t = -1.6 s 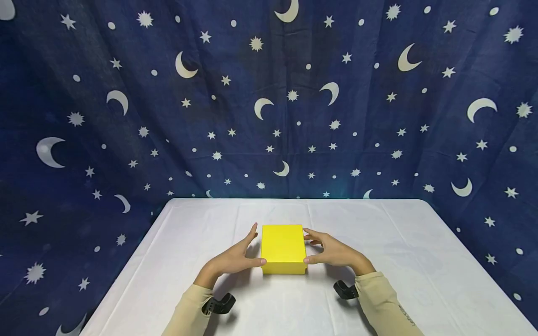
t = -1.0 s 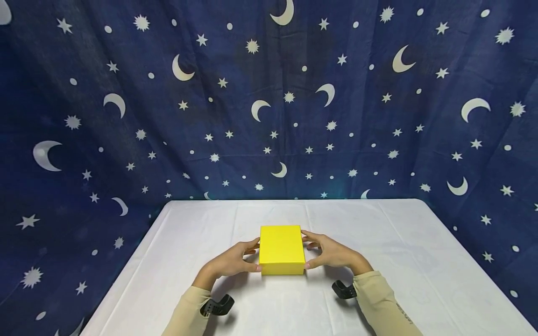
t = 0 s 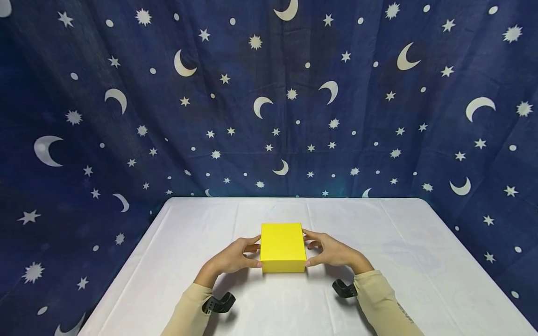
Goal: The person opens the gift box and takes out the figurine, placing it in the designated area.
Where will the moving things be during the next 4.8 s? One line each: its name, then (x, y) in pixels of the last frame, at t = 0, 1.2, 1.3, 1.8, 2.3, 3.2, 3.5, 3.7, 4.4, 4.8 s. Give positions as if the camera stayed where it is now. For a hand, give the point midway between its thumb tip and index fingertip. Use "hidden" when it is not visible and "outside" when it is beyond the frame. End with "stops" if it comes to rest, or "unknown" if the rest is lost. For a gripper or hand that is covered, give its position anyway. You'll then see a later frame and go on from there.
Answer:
yellow gift box lid: (282, 243) (282, 241) (282, 240) (283, 238) (283, 237) (283, 228) (284, 227) stops
left hand: (265, 251) (264, 248) (264, 247) (264, 245) (264, 244) (265, 234) (266, 230) (266, 229) (263, 227) (262, 226)
right hand: (305, 247) (304, 244) (304, 243) (304, 242) (304, 240) (306, 229) (306, 226) stops

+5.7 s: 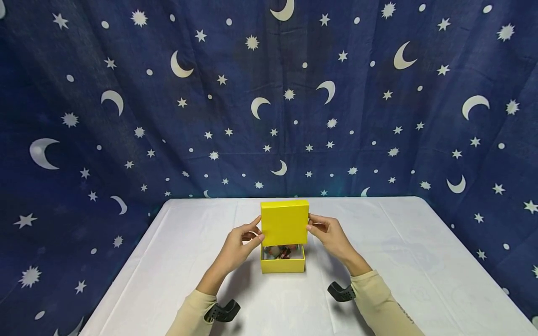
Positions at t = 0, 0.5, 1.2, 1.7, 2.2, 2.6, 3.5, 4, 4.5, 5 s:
yellow gift box lid: (285, 223) (287, 219) (284, 219) (284, 219) (283, 221) (283, 223) (278, 226) (275, 226) (272, 225) (266, 226)
left hand: (264, 227) (264, 225) (263, 223) (263, 224) (263, 227) (262, 226) (256, 226) (253, 226) (251, 225) (245, 227)
right hand: (308, 221) (309, 219) (309, 216) (308, 216) (306, 218) (306, 218) (301, 221) (298, 223) (296, 223) (290, 226)

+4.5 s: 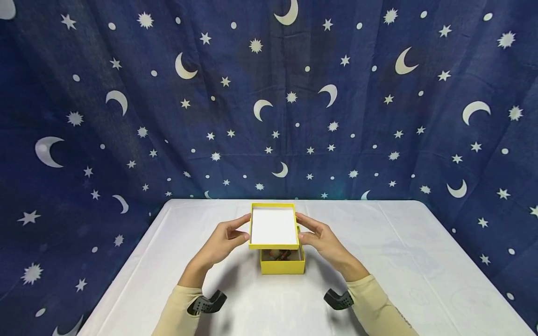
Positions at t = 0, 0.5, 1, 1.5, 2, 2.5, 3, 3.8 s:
yellow gift box lid: (273, 226) (267, 227) (256, 232) (245, 236) (235, 243) (225, 248) (214, 254) (209, 260)
left hand: (252, 226) (246, 228) (235, 233) (222, 238) (212, 244) (202, 249) (191, 255) (187, 261)
right hand: (297, 225) (291, 227) (280, 231) (269, 237) (258, 244) (249, 249) (236, 256) (230, 262)

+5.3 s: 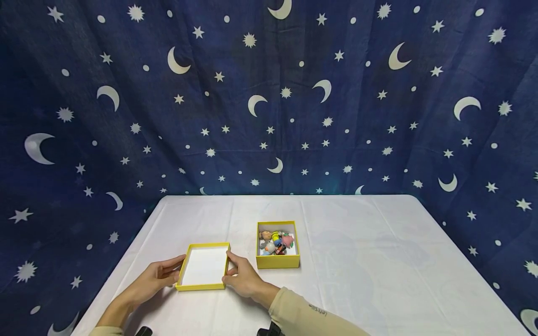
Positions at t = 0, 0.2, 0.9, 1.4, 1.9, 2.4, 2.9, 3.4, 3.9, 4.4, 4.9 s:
left hand: (184, 267) (184, 267) (178, 261) (179, 252) (187, 249) (202, 243) (218, 237) (231, 232) (245, 228) (253, 223) (258, 222)
right hand: (225, 267) (224, 267) (222, 261) (222, 259) (228, 253) (239, 249) (250, 243) (263, 235) (279, 226) (284, 220) (286, 217)

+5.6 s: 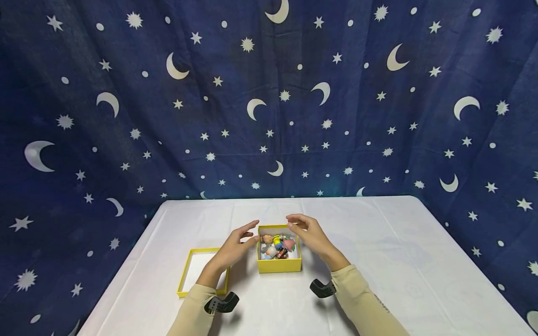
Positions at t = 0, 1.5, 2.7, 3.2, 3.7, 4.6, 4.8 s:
dark-haired figurine in red and black: (282, 254) (282, 254) (282, 254) (280, 254) (281, 253) (282, 233) (285, 229)
left hand: (261, 230) (262, 241) stops
right hand: (289, 222) (287, 236) (287, 254) (286, 257) (286, 252) (290, 230) (293, 223)

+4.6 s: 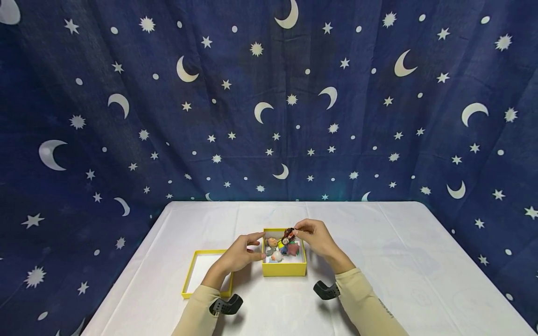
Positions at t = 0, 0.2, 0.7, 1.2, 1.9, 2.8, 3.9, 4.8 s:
dark-haired figurine in red and black: (288, 236) (291, 231) (295, 224) (296, 220) (304, 213) (312, 211) (319, 219) (316, 228)
right hand: (296, 233) (299, 226) (301, 221) (303, 221) (310, 212) (317, 208) (321, 215) (319, 226)

